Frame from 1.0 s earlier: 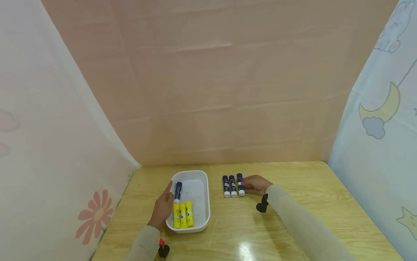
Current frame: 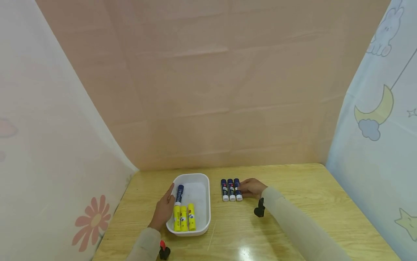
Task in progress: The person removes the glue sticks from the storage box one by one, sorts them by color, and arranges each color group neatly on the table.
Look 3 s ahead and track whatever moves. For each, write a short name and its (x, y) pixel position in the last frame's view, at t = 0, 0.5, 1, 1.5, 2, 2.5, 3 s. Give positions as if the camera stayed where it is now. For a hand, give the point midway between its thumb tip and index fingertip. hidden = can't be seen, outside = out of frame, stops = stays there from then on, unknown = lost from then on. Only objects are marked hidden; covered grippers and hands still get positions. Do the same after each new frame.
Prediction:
right hand: (242, 189) (242, 189) (244, 188) (245, 187) (246, 185) (240, 173) (217, 173)

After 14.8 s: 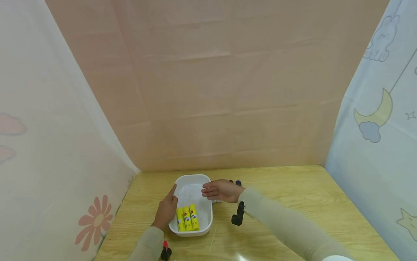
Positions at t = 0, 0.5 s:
right hand: (208, 188) (196, 201)

